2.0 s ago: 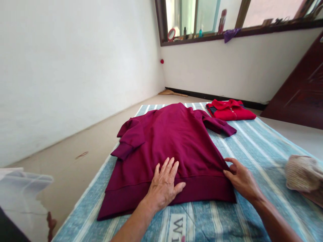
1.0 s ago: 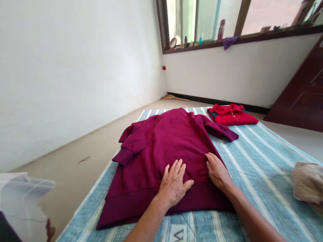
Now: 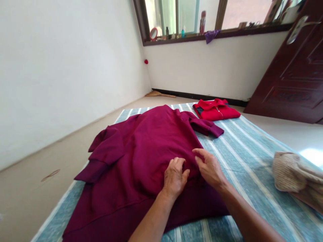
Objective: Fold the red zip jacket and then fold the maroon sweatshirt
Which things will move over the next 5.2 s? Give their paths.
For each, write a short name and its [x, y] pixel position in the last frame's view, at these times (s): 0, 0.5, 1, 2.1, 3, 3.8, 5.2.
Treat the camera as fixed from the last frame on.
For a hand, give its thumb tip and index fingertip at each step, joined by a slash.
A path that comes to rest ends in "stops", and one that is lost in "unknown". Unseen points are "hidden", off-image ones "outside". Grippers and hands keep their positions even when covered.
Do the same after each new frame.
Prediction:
left hand: [186, 170]/[187, 165] [187, 169]/[188, 167] [186, 164]/[188, 168] [186, 163]/[188, 166] [181, 160]/[184, 165] [61, 183]/[57, 184] [170, 170]/[173, 173]
right hand: [195, 157]/[190, 151] [195, 150]/[194, 148] [194, 150]/[191, 148] [194, 150]/[192, 148] [194, 150]/[192, 148] [193, 153]/[191, 150] [192, 152]/[190, 151]

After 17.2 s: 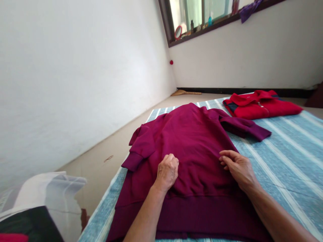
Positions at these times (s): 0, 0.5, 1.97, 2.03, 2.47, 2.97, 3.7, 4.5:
left hand: [176, 162]/[178, 167] [174, 161]/[176, 166] [184, 159]/[186, 165] [183, 159]/[186, 166] [179, 156]/[181, 161] [106, 169]/[106, 177] [112, 186]/[112, 183] [153, 158]/[156, 157]
right hand: [221, 157]/[218, 154] [221, 157]/[218, 154] [221, 156]/[218, 153] [221, 156]/[218, 153] [222, 156]/[218, 154] [221, 158]/[219, 155] [179, 152]/[180, 157] [160, 135]/[160, 137]

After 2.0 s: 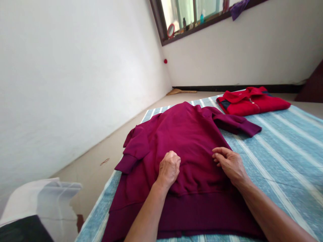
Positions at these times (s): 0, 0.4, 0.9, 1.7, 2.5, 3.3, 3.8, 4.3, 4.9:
left hand: [178, 159]/[180, 166] [172, 156]/[175, 161] [98, 174]/[99, 182] [105, 191]/[106, 188] [147, 160]/[150, 158] [150, 165]/[151, 164] [148, 159]/[148, 161] [119, 145]/[125, 145] [151, 169]/[149, 167]
right hand: [214, 154]/[211, 152] [214, 155]/[211, 152] [214, 156]/[212, 153] [172, 153]/[174, 157] [153, 136]/[155, 138] stops

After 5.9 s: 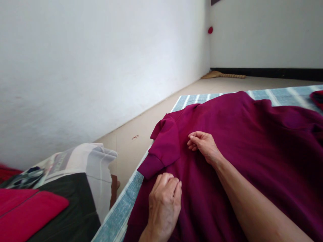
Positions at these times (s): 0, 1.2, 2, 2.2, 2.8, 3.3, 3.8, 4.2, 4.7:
left hand: [178, 182]/[181, 186] [114, 166]/[115, 167] [189, 112]/[190, 114] [194, 113]/[194, 112] [199, 118]/[197, 114] [198, 116]/[198, 117] [196, 114]/[197, 115] [194, 112]/[195, 113] [192, 110]/[193, 112]
right hand: [189, 137]/[189, 139] [188, 136]/[187, 139] [187, 134]/[187, 138] [188, 132]/[188, 136] [199, 131]/[192, 127] [198, 135]/[193, 131] [198, 135]/[193, 134] stops

